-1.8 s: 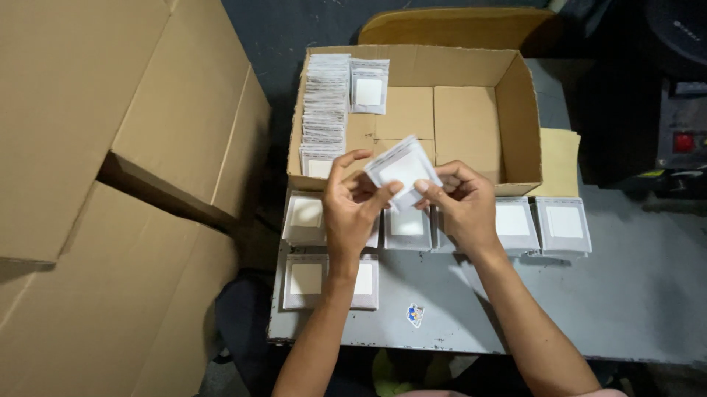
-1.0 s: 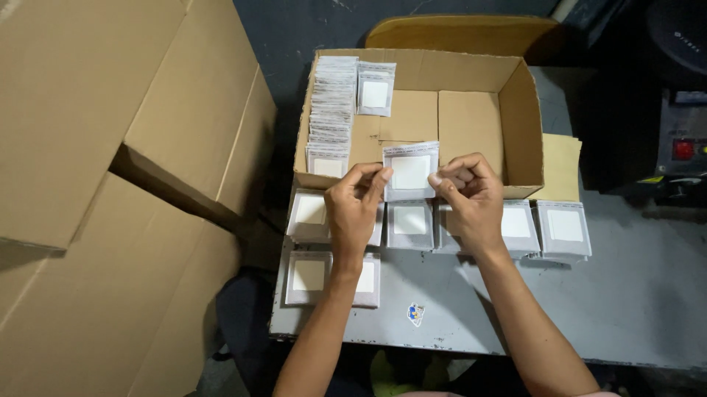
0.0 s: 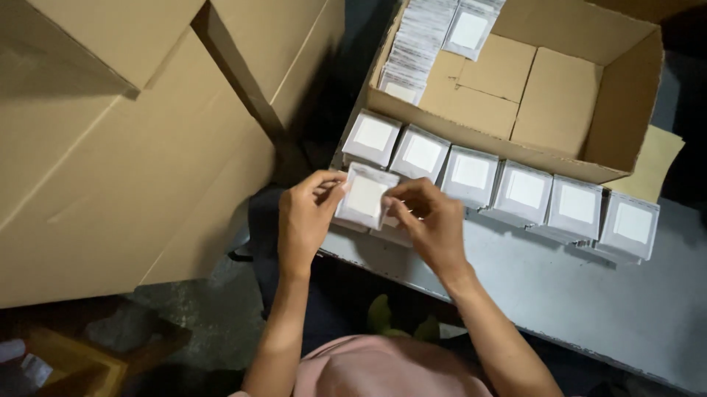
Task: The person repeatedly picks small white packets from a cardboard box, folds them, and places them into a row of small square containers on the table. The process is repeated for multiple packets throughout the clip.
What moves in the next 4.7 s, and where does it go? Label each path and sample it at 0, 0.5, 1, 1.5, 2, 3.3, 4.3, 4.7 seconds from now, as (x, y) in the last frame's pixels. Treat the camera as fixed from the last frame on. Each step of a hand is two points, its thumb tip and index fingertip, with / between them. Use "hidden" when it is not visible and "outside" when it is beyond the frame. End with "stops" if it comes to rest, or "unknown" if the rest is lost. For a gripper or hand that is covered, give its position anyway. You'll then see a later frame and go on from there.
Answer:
small white packet: (366, 196) (351, 198) (350, 198) (350, 196) (349, 196) (362, 195) stops
left hand: (345, 187)/(347, 180) (333, 187)/(332, 181) (332, 189)/(334, 183) (334, 192)/(333, 180) (365, 211)/(348, 178) (396, 185)/(377, 144) (447, 45)/(450, 5) (450, 42)/(451, 5)
right hand: (388, 199)/(393, 191) (373, 204)/(375, 197) (346, 232)/(345, 204) (352, 227)/(338, 204) (383, 236)/(390, 207) (456, 204)/(462, 192) (494, 49)/(508, 27) (483, 38)/(484, 34)

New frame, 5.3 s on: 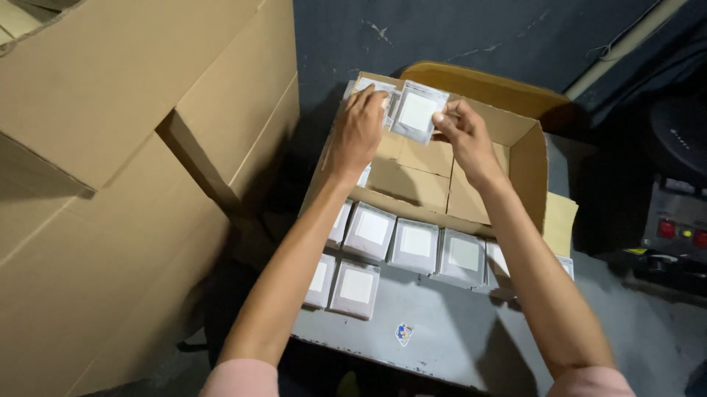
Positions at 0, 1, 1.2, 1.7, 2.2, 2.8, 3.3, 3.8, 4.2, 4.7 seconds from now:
small white packet: (418, 112) (483, 194) (463, 208) (453, 208) (468, 204) (457, 208) (456, 226) (453, 215) (448, 217) (458, 203)
left hand: (381, 107)/(386, 95) (464, 191)/(460, 183) (448, 196)/(445, 195) (435, 191)/(440, 194) (455, 215)/(446, 201) (451, 209)/(442, 204) (446, 203)/(439, 208) (456, 212)/(445, 212) (444, 202)/(440, 203) (442, 192)/(438, 185)
right hand: (432, 112)/(435, 111) (477, 205)/(487, 193) (468, 207)/(473, 199) (453, 212)/(461, 200) (463, 209)/(479, 204) (470, 208)/(474, 203) (462, 208)/(461, 208) (463, 207)/(480, 192) (461, 207)/(478, 186) (452, 218)/(477, 186)

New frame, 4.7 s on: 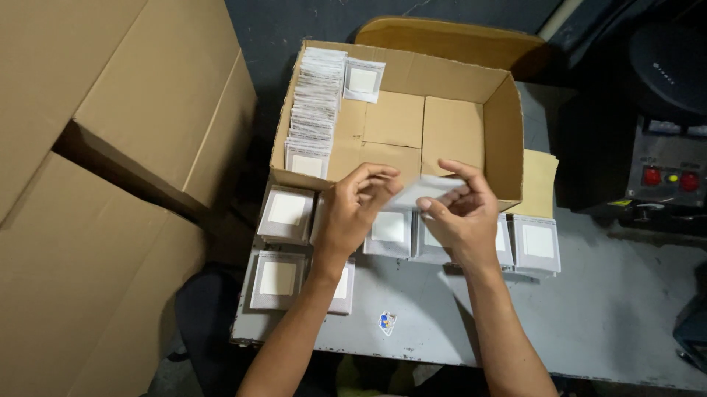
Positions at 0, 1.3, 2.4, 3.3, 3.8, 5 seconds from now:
small white packet: (421, 193) (423, 180) (274, 284) stops
left hand: (400, 183)/(398, 172) (405, 205)/(392, 165) (246, 294)/(243, 290) (250, 290)/(242, 287) (276, 235)/(261, 225) (338, 137)/(330, 107)
right hand: (420, 206)/(445, 165) (432, 193)/(439, 183) (291, 309)/(281, 292) (292, 314)/(287, 301) (329, 276)/(328, 267) (381, 92)/(383, 80)

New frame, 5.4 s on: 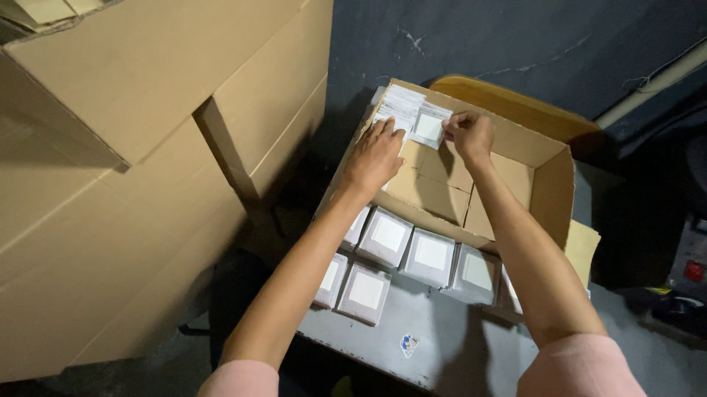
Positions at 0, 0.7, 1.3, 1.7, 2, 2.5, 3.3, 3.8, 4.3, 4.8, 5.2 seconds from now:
small white packet: (430, 127) (455, 176) (497, 210) (496, 200) (484, 205) (485, 208) (489, 227) (497, 223) (493, 227) (493, 220) (484, 212)
left hand: (402, 160)/(402, 135) (444, 163)/(437, 162) (492, 205)/(480, 186) (478, 214)/(470, 184) (469, 211)/(462, 192) (469, 205)/(461, 205) (475, 216)/(470, 189) (483, 228)/(473, 225) (485, 223)/(476, 219) (477, 226)/(472, 222) (476, 216)/(465, 211)
right hand: (446, 122)/(450, 121) (479, 165)/(483, 161) (495, 216)/(515, 203) (493, 224)/(523, 201) (480, 229)/(512, 205) (470, 231)/(492, 214) (497, 227)/(499, 217) (509, 220)/(532, 207) (495, 225)/(521, 206) (499, 221)/(519, 205) (481, 228)/(509, 202)

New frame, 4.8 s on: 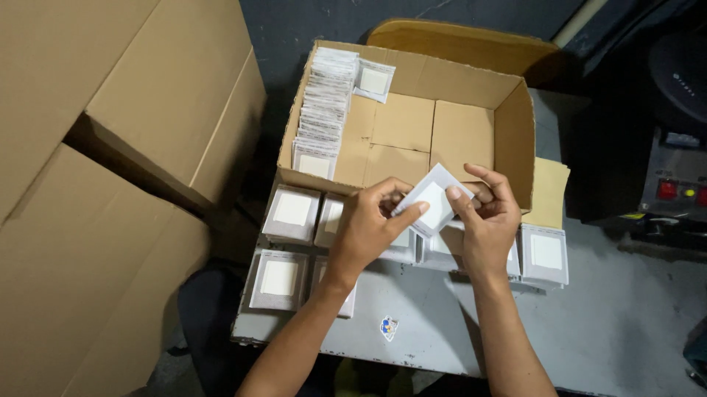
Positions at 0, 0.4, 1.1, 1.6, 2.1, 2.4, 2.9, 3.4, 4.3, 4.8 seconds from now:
small white packet: (433, 202) (417, 198) (433, 183) (433, 190) (423, 216) (416, 232) (377, 237) (296, 274) (267, 293) (268, 289)
left hand: (423, 206)/(418, 202) (418, 197)/(408, 192) (414, 189)/(407, 184) (419, 193)/(412, 191) (403, 213)/(398, 206) (395, 224)/(392, 215) (352, 251)/(347, 238) (273, 284)/(266, 271) (241, 297)/(241, 291) (237, 291)/(242, 282)
right hand: (452, 190)/(471, 168) (431, 205)/(457, 168) (450, 190)/(448, 195) (443, 191)/(447, 183) (434, 204)/(440, 197) (428, 212)/(435, 210) (396, 233)/(413, 192) (313, 279)/(324, 268) (282, 302)/(293, 289) (283, 302)/(289, 286)

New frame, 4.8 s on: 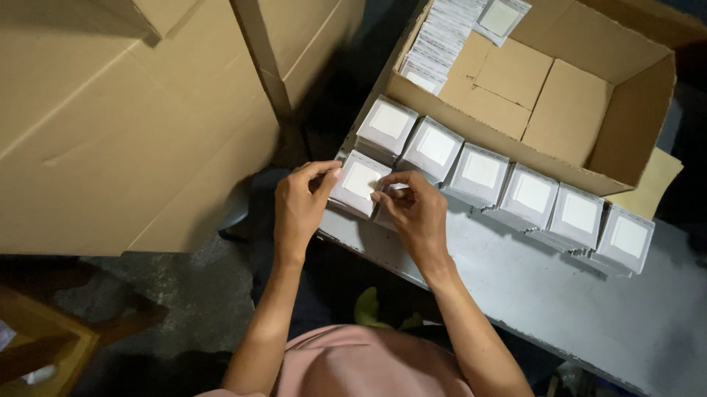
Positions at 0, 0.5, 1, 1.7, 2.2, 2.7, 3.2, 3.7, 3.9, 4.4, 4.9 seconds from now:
small white packet: (499, 18) (499, 18) (499, 18) (499, 18) (499, 18) (533, 14) (564, 58) (558, 109) (549, 126) (535, 133) (551, 116)
left hand: (339, 171)/(341, 166) (338, 170)/(342, 165) (351, 153)/(349, 145) (481, 36)/(486, 11) (466, 57)/(472, 17) (473, 42)/(481, 8) (541, 76)/(533, 64) (574, 84)/(555, 83) (566, 98)/(550, 101) (536, 106)/(530, 107) (544, 105)/(527, 111)
right hand: (374, 195)/(384, 183) (380, 197)/(388, 184) (414, 191)/(419, 179) (525, 87)/(528, 81) (527, 38)/(535, 19) (545, 15)/(546, 10) (549, 73)/(571, 47) (543, 134)/(578, 108) (557, 127)/(575, 113) (541, 129)/(559, 130) (551, 121)/(617, 90)

